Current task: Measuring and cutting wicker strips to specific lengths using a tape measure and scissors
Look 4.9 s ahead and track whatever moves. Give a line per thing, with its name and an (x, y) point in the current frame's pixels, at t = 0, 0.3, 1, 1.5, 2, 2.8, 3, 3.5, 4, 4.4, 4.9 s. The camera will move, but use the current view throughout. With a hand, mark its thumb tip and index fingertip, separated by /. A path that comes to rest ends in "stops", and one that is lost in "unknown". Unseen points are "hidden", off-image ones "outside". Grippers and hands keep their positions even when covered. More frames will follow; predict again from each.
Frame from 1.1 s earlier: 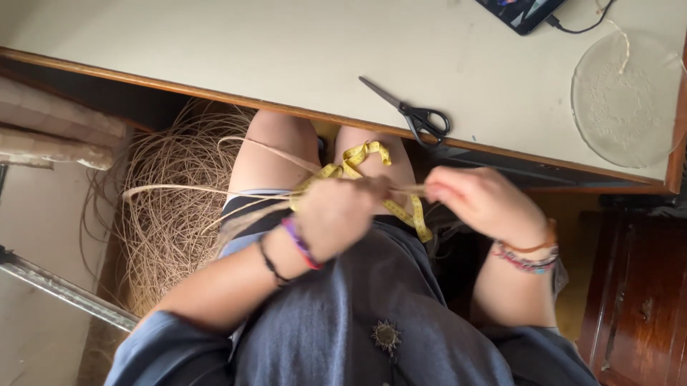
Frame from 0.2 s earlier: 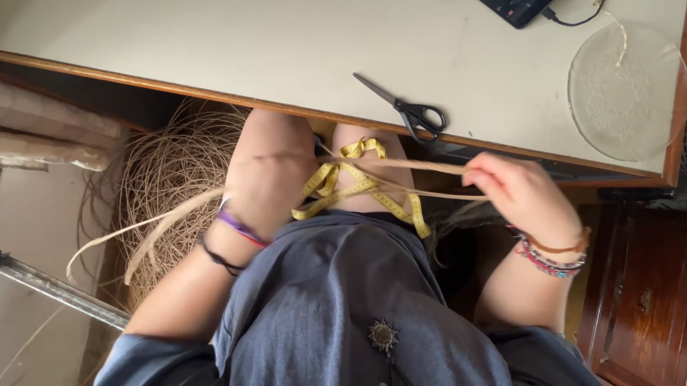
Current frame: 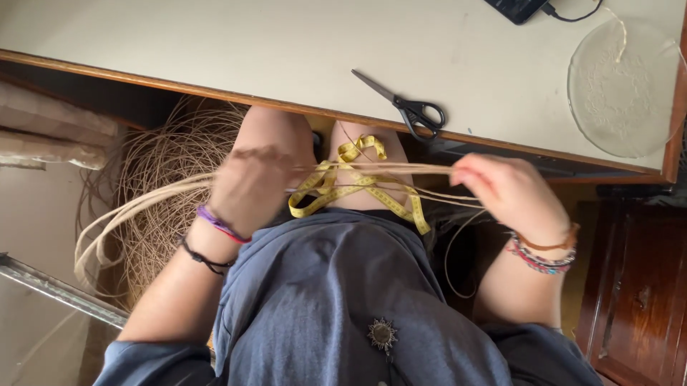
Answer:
black-handled scissors: (404, 105) (404, 105) (404, 105) (404, 105) (404, 105) (406, 107) (406, 115) (397, 187) (389, 185) (389, 175) (401, 102)
bunch of tan wicker strips: (279, 174) (302, 191) (303, 189) (306, 180) (280, 171) (287, 201) (282, 200) (287, 198) (295, 205) stops
left hand: (294, 175)/(302, 172) (386, 194)/(382, 188) (375, 184)/(368, 184) (391, 207)/(382, 151) (279, 174)/(287, 177) (361, 173)/(356, 178) (351, 167)/(352, 174) (347, 168)/(352, 173) (371, 192)/(369, 211) (358, 182)/(361, 196) (360, 180)/(365, 193)
right hand: (460, 174)/(452, 178) (408, 188)/(401, 182) (410, 182)/(405, 179) (389, 183)/(387, 184) (419, 172)/(416, 171) (424, 137)/(424, 101) (424, 141)/(424, 113) (396, 215)/(385, 202) (391, 213)/(392, 211) (390, 203)/(390, 202) (419, 123)/(419, 105)

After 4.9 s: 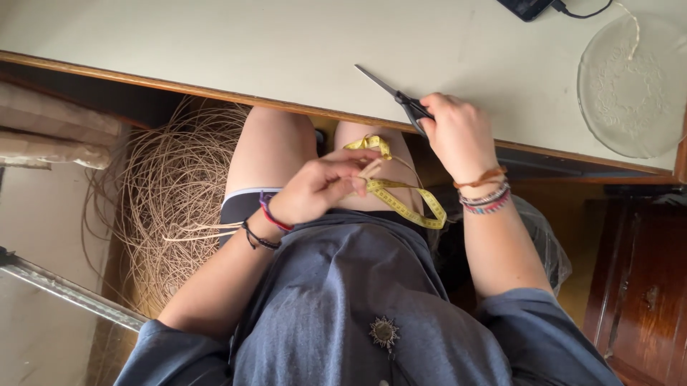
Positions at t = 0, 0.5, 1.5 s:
bunch of tan wicker strips: (295, 206) (301, 196) (316, 209)
left hand: (363, 182)/(368, 196) (358, 155)/(370, 171) (385, 169)/(388, 189)
right hand: (424, 122)/(424, 104) (399, 163)/(396, 160) (378, 157)/(374, 116)

